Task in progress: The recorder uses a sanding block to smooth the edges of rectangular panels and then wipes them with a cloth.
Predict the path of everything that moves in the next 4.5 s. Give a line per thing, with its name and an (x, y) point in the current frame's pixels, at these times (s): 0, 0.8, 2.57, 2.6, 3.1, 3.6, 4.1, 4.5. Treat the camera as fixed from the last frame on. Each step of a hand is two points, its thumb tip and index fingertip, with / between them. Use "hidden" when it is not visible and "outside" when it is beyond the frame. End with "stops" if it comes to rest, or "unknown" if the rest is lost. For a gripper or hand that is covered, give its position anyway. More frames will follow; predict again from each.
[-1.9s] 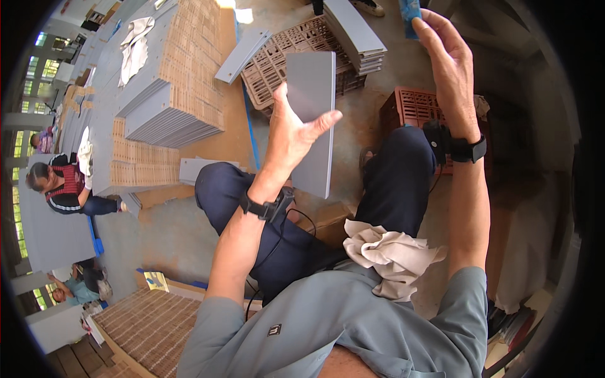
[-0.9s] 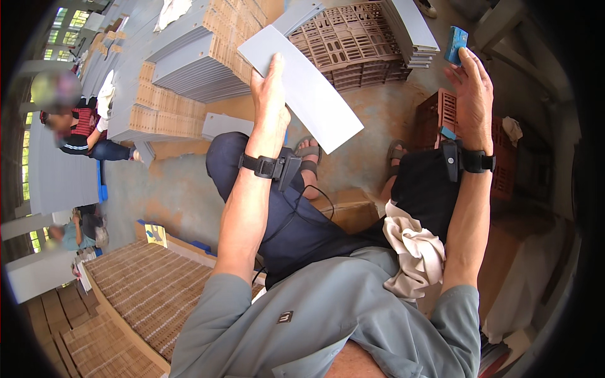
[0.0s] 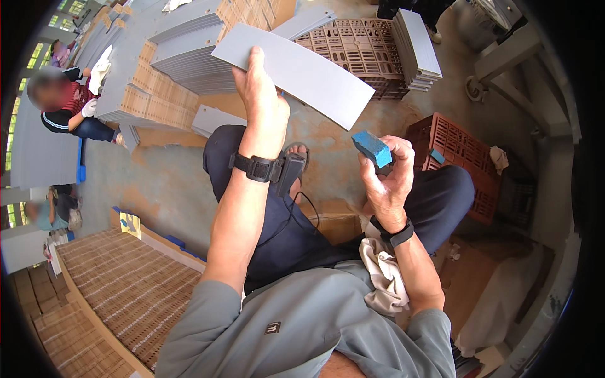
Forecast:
gray rectangular panel: (297, 73) (294, 70) (290, 85) (288, 85) (302, 62) (258, 81) (241, 85) (240, 88)
blue sanding block: (372, 149) (372, 135) (449, 184) (448, 184) hidden hidden hidden hidden
left hand: (254, 48)/(245, 45) (253, 48)/(241, 46) (250, 49)/(260, 47) (250, 49)/(258, 47) (279, 45)/(279, 36) (280, 56)/(269, 45) (280, 77)/(236, 60) (263, 85)/(226, 78)
right hand: (362, 159)/(383, 146) (363, 149)/(381, 140) (447, 191)/(455, 190) (447, 190)/(455, 189) (443, 121)/(439, 101) (335, 110)/(308, 110) (342, 99)/(291, 122) (304, 113)/(288, 106)

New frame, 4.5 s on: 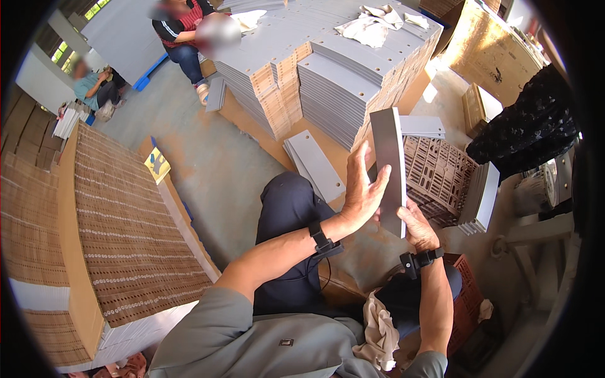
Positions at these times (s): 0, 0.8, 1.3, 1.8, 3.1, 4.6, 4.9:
gray rectangular panel: (390, 172) (328, 164) stops
gray rectangular panel: (488, 196) (488, 196) (483, 182) (487, 180) (437, 192) (455, 187) (474, 193)
white wiping cloth: (378, 335) (378, 335) (378, 335) hidden (456, 265) (436, 265) (446, 226)
left hand: (388, 171)/(367, 143) (392, 199)/(395, 172) (409, 219)/(415, 192) (436, 204)/(425, 184) (411, 172)/(436, 194) (414, 164)/(436, 178) (429, 188)/(443, 201)
right hand: (400, 212)/(383, 192) (333, 186)/(351, 165) (467, 204)/(486, 208) (483, 204)/(487, 202) (470, 260)/(486, 241) (437, 253)/(439, 239) (441, 232)/(465, 211)

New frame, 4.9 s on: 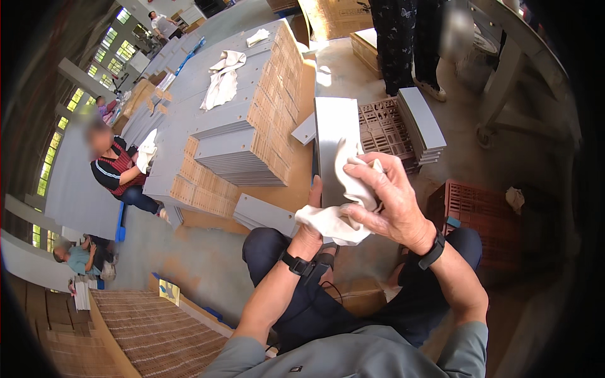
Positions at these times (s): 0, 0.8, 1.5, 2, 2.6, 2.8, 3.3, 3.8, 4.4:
gray rectangular panel: (337, 151) (329, 175) (329, 188) (316, 180) (307, 182) (320, 193) (376, 213) (375, 220) (384, 229)
blue sanding block: hidden hidden hidden hidden hidden (479, 249) (477, 254) (490, 187) (428, 151)
white wiping cloth: (345, 198) (408, 149) (384, 159) (359, 151) (370, 305) (381, 335) (391, 331) stops
left hand: (318, 177)/(354, 169) (321, 175)/(335, 162) (295, 176)/(358, 180) (291, 167)/(335, 158) (282, 174)/(321, 154) (301, 174)/(342, 163) (374, 206)/(381, 183) (375, 221)/(375, 201) (383, 232)/(380, 222)
right hand: (354, 203)/(349, 171) (428, 107)/(423, 101) (394, 119)/(394, 114) (374, 107)/(373, 95) (365, 307)/(357, 296) (378, 343)/(373, 333) (471, 256)/(481, 254) (485, 194)/(486, 180) (426, 165)/(424, 143)

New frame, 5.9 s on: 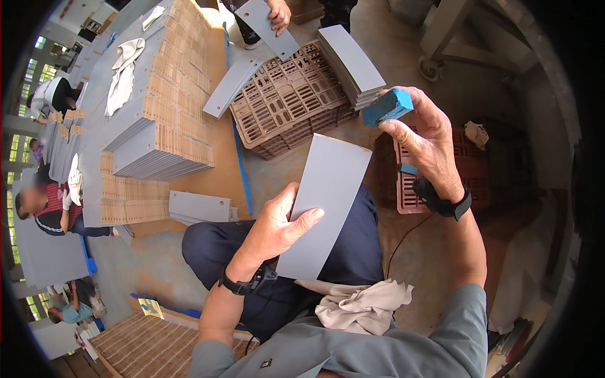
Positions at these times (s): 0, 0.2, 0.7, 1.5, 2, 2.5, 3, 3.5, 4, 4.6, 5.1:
gray rectangular panel: (324, 206) (326, 206) (323, 207) (324, 207) (324, 208) (323, 208) (322, 208) (322, 208) (322, 209) (321, 208) (313, 211)
blue sanding block: (388, 107) (385, 130) (384, 131) (375, 144) (383, 137) (382, 137) (384, 133) (380, 130) (374, 130) (382, 129) (442, 145)
left hand: (322, 211)/(316, 198) (322, 212)/(317, 196) (322, 210)/(318, 191) (323, 209)/(318, 193) (324, 209)/(319, 193) (324, 208)/(319, 192) (322, 208)/(318, 191) (323, 210)/(319, 187) (321, 209)/(318, 188) (322, 206)/(319, 189) (315, 209)/(312, 185)
right hand: (378, 129)/(379, 100) (379, 149)/(381, 118) (377, 155)/(378, 121) (381, 152)/(371, 125) (386, 153)/(377, 125) (386, 152)/(381, 121) (384, 151)/(381, 121) (380, 144)/(379, 115) (375, 145)/(374, 117) (380, 143)/(382, 115) (437, 155)/(443, 140)

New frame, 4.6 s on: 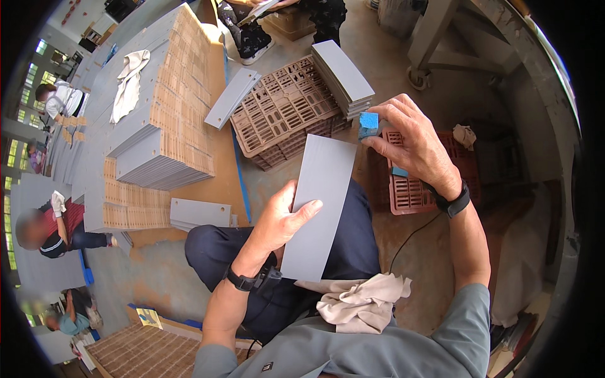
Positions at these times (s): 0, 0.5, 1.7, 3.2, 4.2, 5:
gray rectangular panel: (320, 206) (312, 209) (278, 198) (213, 215) (216, 211) (218, 211)
blue sanding block: (369, 124) (427, 142) (433, 207) hidden hidden hidden
white wiping cloth: (363, 302) (363, 302) (356, 303) (249, 133) (234, 190) (241, 190)
left hand: (320, 203)/(317, 189) (314, 206)/(310, 186) (277, 191)/(272, 176) (212, 219)/(206, 211) (215, 211)/(209, 205) (221, 214)/(214, 203)
right hand: (369, 142)/(370, 117) (424, 153)/(430, 140) (361, 307)/(346, 293) (243, 108)/(251, 98) (213, 158)/(219, 135) (217, 145)/(218, 160)

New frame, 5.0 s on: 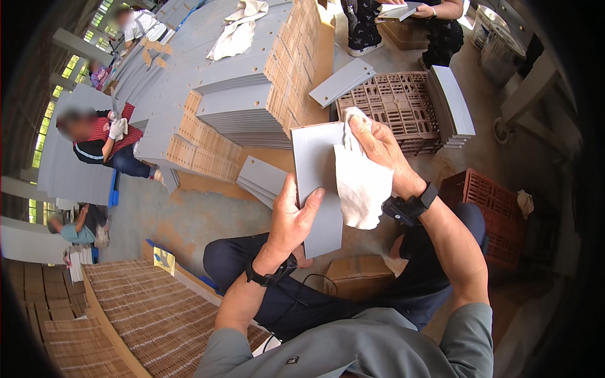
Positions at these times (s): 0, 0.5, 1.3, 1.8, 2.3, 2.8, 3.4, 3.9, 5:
gray rectangular panel: (319, 187) (321, 190) (295, 183) (274, 179) (271, 169) (276, 183) (273, 185) (262, 186) (274, 180)
white wiping cloth: (362, 177) (346, 172) (370, 166) (380, 188) (379, 201) (344, 255) (361, 232) (369, 229) (460, 163)
left hand: (323, 192)/(316, 177) (329, 191)/(317, 185) (291, 172)/(287, 157) (267, 166)/(263, 155) (269, 163)/(262, 151) (251, 163)/(267, 159) (266, 171)/(274, 168) (261, 183)/(248, 189) (377, 194)/(364, 177)
right hand: (350, 123)/(342, 138) (341, 133)/(340, 120) (361, 128)/(355, 141) (367, 147)/(366, 159) (358, 173)/(363, 174) (321, 248)/(316, 199) (333, 230)/(313, 207) (338, 231)/(328, 210) (439, 126)/(458, 120)

